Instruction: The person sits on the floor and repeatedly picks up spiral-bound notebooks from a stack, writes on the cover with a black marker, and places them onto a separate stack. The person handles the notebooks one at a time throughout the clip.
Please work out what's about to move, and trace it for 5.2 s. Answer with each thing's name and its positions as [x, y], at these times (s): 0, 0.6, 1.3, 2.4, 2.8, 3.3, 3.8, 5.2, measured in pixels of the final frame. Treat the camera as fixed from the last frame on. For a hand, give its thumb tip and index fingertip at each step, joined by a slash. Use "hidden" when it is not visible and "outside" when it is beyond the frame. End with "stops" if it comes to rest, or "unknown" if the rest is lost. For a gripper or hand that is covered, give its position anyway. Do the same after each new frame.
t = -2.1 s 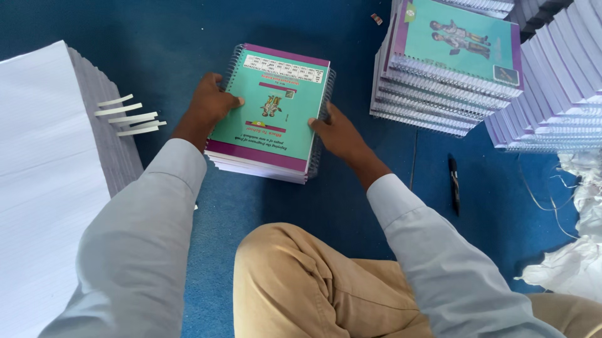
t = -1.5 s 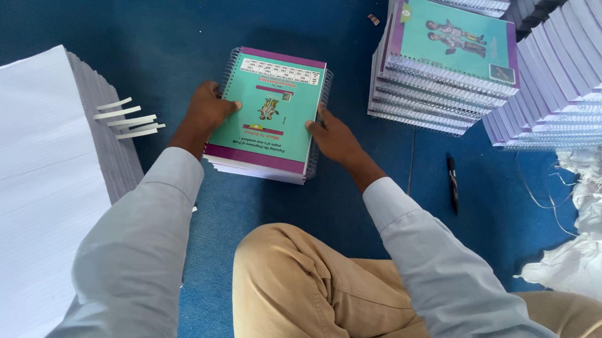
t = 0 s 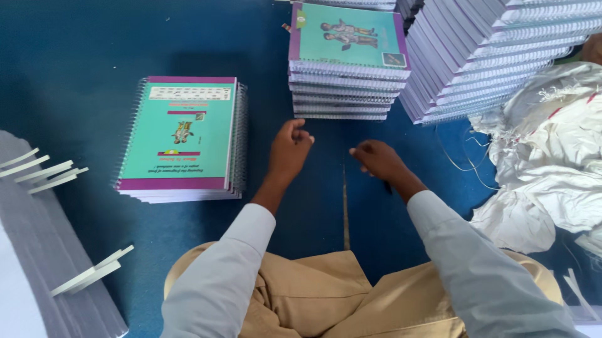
black marker: [388, 187] [377, 173] [401, 168] stops
teal and purple spiral notebook: [349, 36] [349, 36] [349, 36] [343, 47] [354, 50] [360, 55] [352, 64] [334, 180]
left hand: [312, 137]/[303, 119] [298, 167]/[292, 154] [300, 170]/[294, 157] [317, 171]/[311, 159] [316, 173]/[310, 162] [314, 170]/[309, 160] [317, 160]/[311, 152] [316, 181]/[306, 174]
right hand: [352, 150]/[359, 151] [372, 183]/[381, 187] [392, 172]/[409, 174] [365, 98]/[363, 73] [375, 89]/[371, 73] [382, 85]/[382, 75] [390, 88]/[400, 67] [359, 184]/[377, 168]

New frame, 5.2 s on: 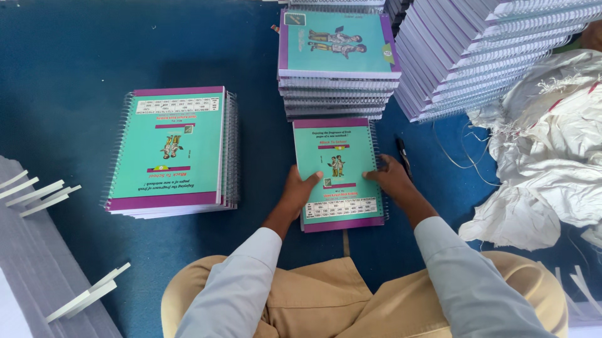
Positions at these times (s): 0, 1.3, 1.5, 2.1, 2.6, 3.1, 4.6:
black marker: [404, 160] [405, 164] [406, 163] [410, 175] [396, 194] [397, 195] [385, 198]
left hand: [320, 173]/[310, 167] [315, 186]/[301, 179] [314, 187]/[302, 180] [312, 181]/[303, 175] [309, 180]/[298, 170] stops
right hand: [363, 174]/[381, 156] [403, 176]/[411, 175] [405, 172]/[413, 171] [382, 168]/[386, 166] [367, 180]/[361, 180] [368, 184]/[365, 183] [357, 190]/[357, 190]

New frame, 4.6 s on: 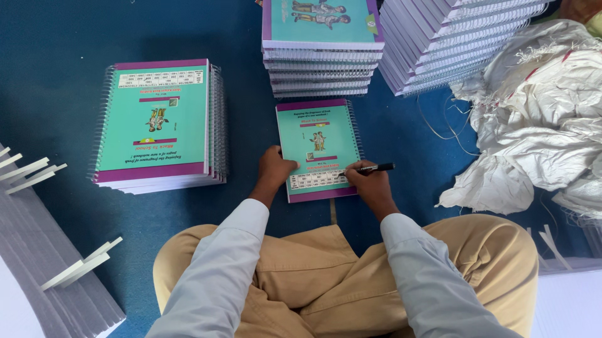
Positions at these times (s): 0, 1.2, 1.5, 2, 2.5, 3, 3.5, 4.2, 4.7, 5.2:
black marker: [368, 169] [385, 147] [376, 159] [369, 164] stops
teal and purple spiral notebook: [320, 149] [319, 151] [319, 152] [322, 149] [309, 144] [228, 94] [138, 106] [151, 117] [155, 118] [158, 119]
left hand: [299, 164]/[285, 149] [298, 168]/[288, 155] [297, 155]/[292, 156] [301, 151]/[290, 142] [300, 134]/[295, 124] [221, 76]/[221, 68] [134, 92]/[134, 88] [146, 109]/[135, 104] [149, 108]/[134, 103] [151, 117]/[144, 107]
right hand: [347, 171]/[346, 171] [374, 144]/[384, 166] [370, 162]/[383, 179] [370, 166]/[386, 169] [355, 130]/[356, 144] [318, 104]/[306, 103] [231, 106]/[232, 103] [231, 121]/[234, 120] [232, 119]/[237, 125] [234, 119]/[243, 129]

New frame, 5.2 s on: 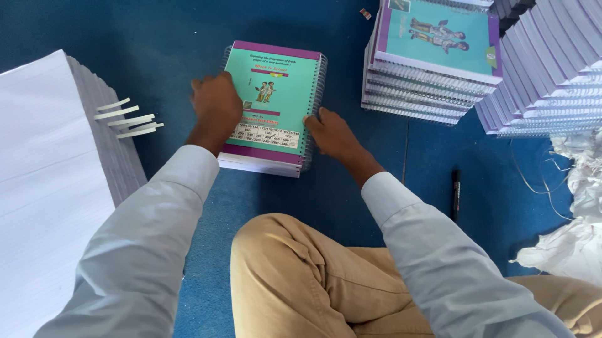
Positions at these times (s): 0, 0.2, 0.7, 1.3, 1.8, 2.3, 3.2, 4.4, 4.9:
teal and purple spiral notebook: [267, 101] [267, 101] [267, 100] [280, 98] stops
teal and purple spiral notebook: [438, 36] [438, 36] [438, 36] [438, 36] [430, 38] [423, 43] [429, 45] [459, 61] [480, 54]
left hand: [231, 96]/[228, 86] [231, 95]/[229, 84] [224, 93]/[224, 78] [314, 76]/[317, 61] [344, 61]/[339, 35] [339, 62]/[345, 54] [351, 97]/[353, 63] [429, 72]/[441, 57] [428, 47]/[422, 9]
right hand: [306, 116]/[311, 127] [303, 116]/[309, 130] [296, 115]/[298, 136] [383, 114]/[379, 139] [460, 104]/[459, 102] [474, 80]/[464, 92] [477, 81]/[483, 91] [530, 97]/[497, 105] [451, 120]/[450, 100]

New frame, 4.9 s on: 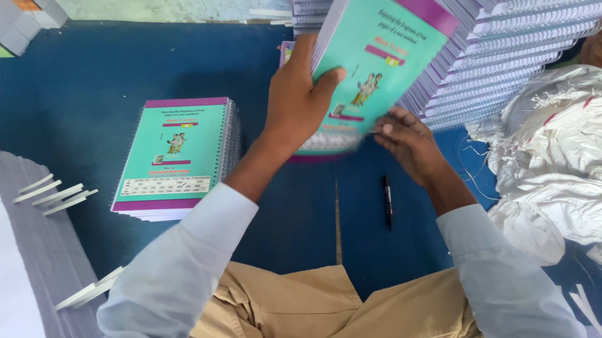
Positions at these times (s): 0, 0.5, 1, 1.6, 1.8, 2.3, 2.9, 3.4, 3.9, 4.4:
black marker: [388, 202] [388, 202] [388, 202] [388, 202] [392, 204] [388, 177] [377, 219] [369, 221] stops
teal and purple spiral notebook: [369, 77] [331, 158] [331, 195] [326, 192] [327, 192] [332, 188] stops
left hand: [338, 73]/[325, 43] [298, 146]/[297, 137] [303, 181]/[302, 184] [301, 179]/[299, 178] [305, 178]/[301, 178] [315, 185]/[303, 176] [319, 188]/[306, 178] stops
right hand: [388, 129]/[385, 111] [362, 168]/[364, 145] [355, 194]/[365, 183] [390, 195]/[407, 204] [391, 212]/[407, 218] [388, 187]/[394, 195] [369, 210]/[361, 207] [357, 217]/[355, 211] stops

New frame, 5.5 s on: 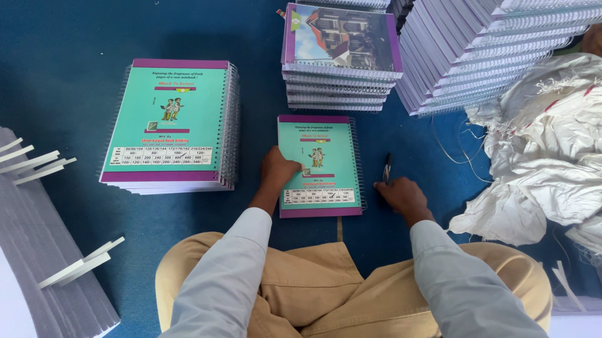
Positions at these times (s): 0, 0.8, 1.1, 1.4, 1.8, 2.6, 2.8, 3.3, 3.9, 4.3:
teal and purple spiral notebook: [320, 165] [320, 168] [318, 172] [325, 165] [326, 151] [329, 140] [334, 129] [329, 79] [269, 45] [206, 42]
left hand: [304, 168]/[288, 155] [292, 159]/[284, 157] [293, 162]/[282, 158] [296, 157]/[292, 155] [302, 148]/[281, 131] [323, 127]/[336, 113] [327, 119]/[335, 106] [311, 73]/[303, 50] [230, 28]/[214, 13] [147, 27]/[136, 18]
right hand: [377, 184]/[389, 196] [361, 164]/[363, 172] [352, 164]/[355, 175] [350, 160]/[350, 160] [341, 150]/[345, 140] [347, 140]/[341, 116] [353, 132]/[348, 106] [400, 99]/[414, 93] [294, 92]/[295, 66] [255, 72]/[255, 55]

